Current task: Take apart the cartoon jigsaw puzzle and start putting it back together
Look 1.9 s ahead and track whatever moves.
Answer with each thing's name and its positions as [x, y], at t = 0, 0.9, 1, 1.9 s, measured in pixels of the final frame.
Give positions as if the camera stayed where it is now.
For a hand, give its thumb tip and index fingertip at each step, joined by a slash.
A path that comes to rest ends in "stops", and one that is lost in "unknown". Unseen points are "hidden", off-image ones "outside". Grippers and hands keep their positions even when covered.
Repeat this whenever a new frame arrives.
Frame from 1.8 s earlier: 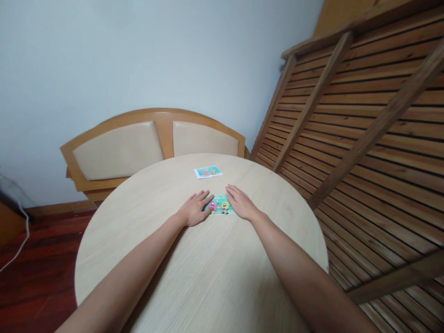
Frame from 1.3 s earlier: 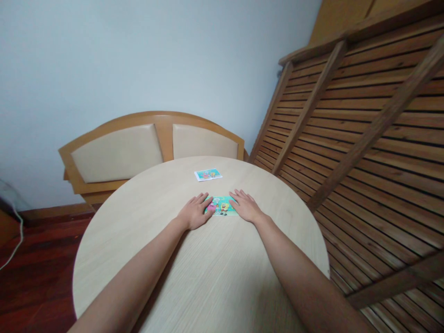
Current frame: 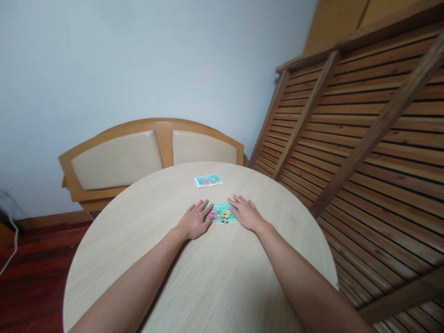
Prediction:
cartoon jigsaw puzzle: [222, 214] [245, 189] [245, 187] [245, 181]
right hand: [229, 207]/[227, 199] [231, 193]/[239, 188] [232, 190]/[239, 185] [223, 216]/[227, 202]

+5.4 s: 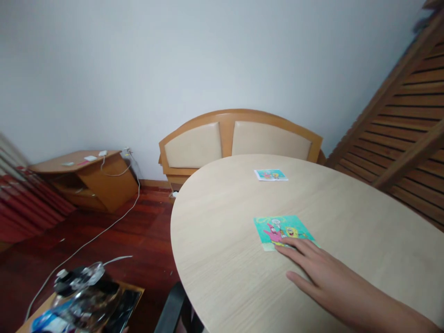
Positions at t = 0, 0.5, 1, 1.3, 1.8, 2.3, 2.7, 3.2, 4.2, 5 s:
cartoon jigsaw puzzle: [285, 232] [285, 231] [284, 231] [271, 226] [274, 216] [277, 217] [285, 221] [297, 219] [298, 222] [301, 220]
right hand: [288, 271]/[274, 248] [290, 271]/[275, 249] [286, 251]/[280, 226] [274, 239]/[270, 218] [271, 231]/[272, 205] [272, 231]/[272, 207] [284, 212]/[279, 209] [293, 207]/[288, 202] [304, 242]/[302, 210] [300, 216]/[300, 202]

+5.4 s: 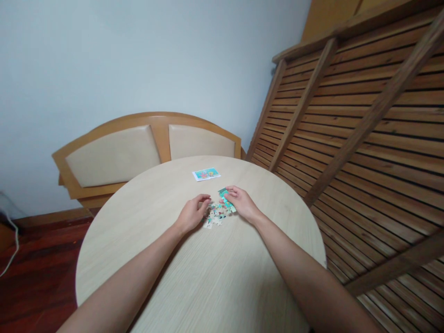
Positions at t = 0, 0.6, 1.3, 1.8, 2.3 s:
cartoon jigsaw puzzle: [220, 211] [214, 213] [215, 214] [215, 215] [212, 217]
right hand: [222, 195]/[222, 191] [216, 204]/[213, 200] [214, 203]/[216, 204] [217, 204]/[216, 205] [211, 209]/[211, 212]

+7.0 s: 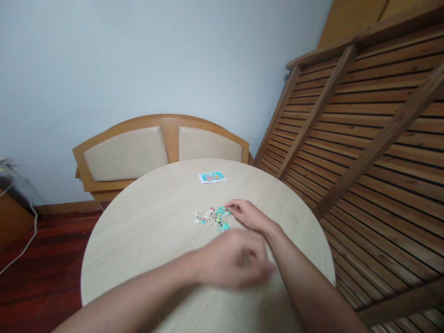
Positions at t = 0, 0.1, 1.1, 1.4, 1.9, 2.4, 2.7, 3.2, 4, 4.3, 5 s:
cartoon jigsaw puzzle: [214, 218] [223, 220] [217, 220] [214, 222] [218, 222] [216, 217] [216, 218] [218, 219] [216, 218] [218, 217] [219, 219]
left hand: [270, 267]/[270, 280] [226, 208]/[228, 209] [211, 208]/[210, 206] [211, 206]/[209, 206] [215, 216]/[217, 211] [210, 215]/[214, 212] [210, 204]/[209, 202] [209, 201]/[208, 203] [213, 223]/[214, 208] [214, 218]/[216, 215] [214, 218]/[216, 207]
right hand: [232, 212]/[224, 210] [230, 213]/[224, 208] [223, 210]/[216, 207] [217, 221]/[211, 216] [218, 207]/[217, 206] [219, 219]/[214, 214] [224, 208]/[221, 204] [227, 205]/[222, 202] [218, 229]/[215, 212] [221, 219]/[216, 215] [223, 225]/[222, 215]

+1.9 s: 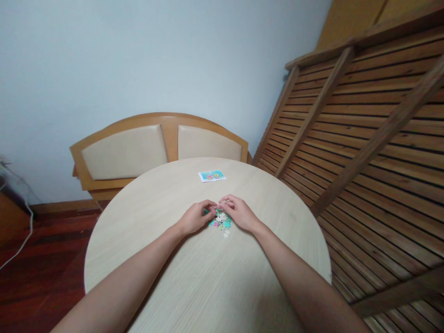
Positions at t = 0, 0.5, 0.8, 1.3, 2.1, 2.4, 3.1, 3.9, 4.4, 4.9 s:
left hand: [217, 214]/[219, 209] [212, 213]/[215, 210] [212, 202]/[210, 200] [211, 199]/[210, 201] [214, 220]/[215, 206] [216, 216]/[217, 213] [216, 216]/[218, 205] [207, 205]/[209, 202] [214, 215]/[216, 208] [223, 221]/[223, 220]
right hand: [220, 205]/[218, 204] [220, 216]/[215, 212] [225, 206]/[222, 202] [228, 203]/[223, 200] [220, 226]/[216, 210] [222, 217]/[217, 213] [224, 223]/[223, 213] [228, 213]/[225, 210] [232, 223]/[227, 219] [225, 222]/[223, 220]

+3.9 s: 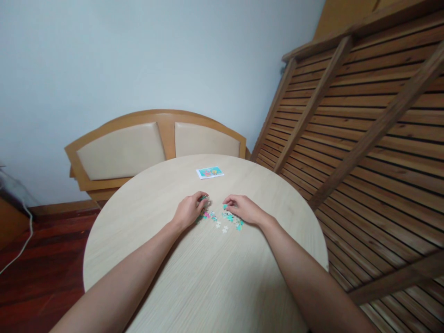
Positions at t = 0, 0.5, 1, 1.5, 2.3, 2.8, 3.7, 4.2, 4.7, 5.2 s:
left hand: [205, 200]/[207, 197] [212, 210]/[214, 204] [222, 216]/[222, 215] [213, 214]/[212, 207] [208, 203]/[209, 201] [210, 201]/[207, 201] [207, 210]/[206, 211] [210, 202]/[209, 205] [205, 206]/[206, 205] [210, 214]/[215, 211]
right hand: [226, 208]/[223, 205] [230, 218]/[225, 214] [224, 217]/[221, 215] [229, 216]/[227, 201] [232, 205]/[228, 202] [232, 206]/[226, 205] [227, 210]/[221, 205] [228, 206]/[221, 200] [240, 225]/[238, 211] [233, 213]/[231, 213]

